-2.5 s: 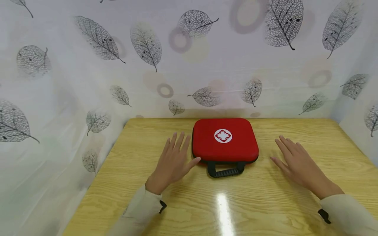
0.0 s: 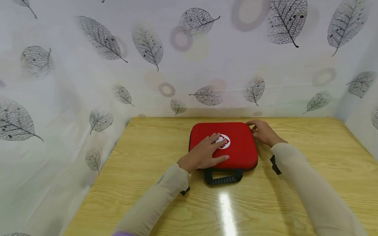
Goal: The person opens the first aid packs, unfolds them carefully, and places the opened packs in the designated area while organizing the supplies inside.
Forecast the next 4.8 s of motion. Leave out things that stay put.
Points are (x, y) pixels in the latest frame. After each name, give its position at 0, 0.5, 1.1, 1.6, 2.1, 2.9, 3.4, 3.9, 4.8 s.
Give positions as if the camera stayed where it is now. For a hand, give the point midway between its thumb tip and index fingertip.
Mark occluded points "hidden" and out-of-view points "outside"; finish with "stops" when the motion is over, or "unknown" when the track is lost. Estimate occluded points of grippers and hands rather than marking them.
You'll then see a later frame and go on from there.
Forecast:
right hand: (248, 128) (247, 133) (249, 133) (250, 134) (252, 135) (255, 142) (256, 148) (258, 157) (260, 169)

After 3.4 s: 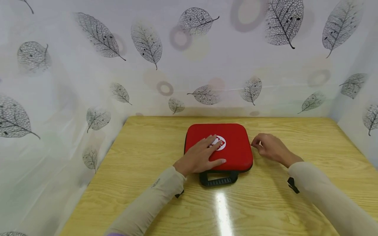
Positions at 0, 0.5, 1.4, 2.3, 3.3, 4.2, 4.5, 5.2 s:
red first aid kit: (219, 148) (218, 148) (219, 148) (218, 148) (218, 149) (210, 148) (207, 147) (205, 149)
right hand: (253, 147) (255, 156) (257, 168) (255, 173) (253, 174) (251, 158) (249, 152) (245, 143)

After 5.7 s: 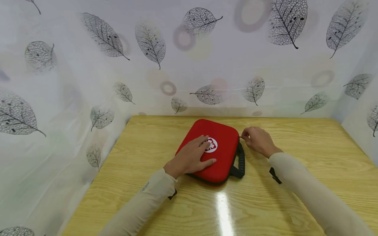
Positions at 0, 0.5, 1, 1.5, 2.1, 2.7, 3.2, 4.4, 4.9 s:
left hand: (212, 153) (215, 155) (220, 154) unknown
right hand: (243, 138) (240, 135) (240, 133) (241, 134) (243, 137) (244, 136) (245, 136) (250, 151) (253, 159)

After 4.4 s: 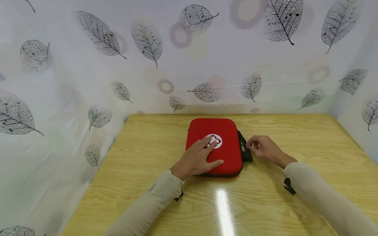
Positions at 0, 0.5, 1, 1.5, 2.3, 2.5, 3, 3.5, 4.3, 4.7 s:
right hand: (248, 148) (250, 155) (251, 164) (249, 174) (238, 182) (235, 183) (241, 180) (249, 167) (251, 147) (250, 141)

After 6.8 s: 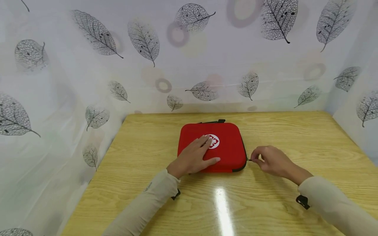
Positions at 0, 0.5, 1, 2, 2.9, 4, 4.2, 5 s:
right hand: (253, 162) (252, 167) (252, 167) (247, 144) (239, 131) (241, 128) (243, 128) (246, 131)

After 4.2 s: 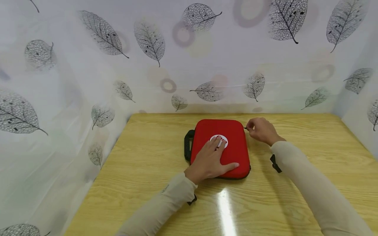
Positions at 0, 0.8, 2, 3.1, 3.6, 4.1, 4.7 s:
red first aid kit: (220, 149) (221, 146) (221, 146) (222, 145) (224, 142) (226, 141) (228, 140)
left hand: (231, 153) (232, 150) (195, 167) (197, 170) (203, 156) (208, 150) (216, 145)
right hand: (248, 130) (251, 133) (244, 148) (242, 151) (246, 151) (248, 150) (238, 140)

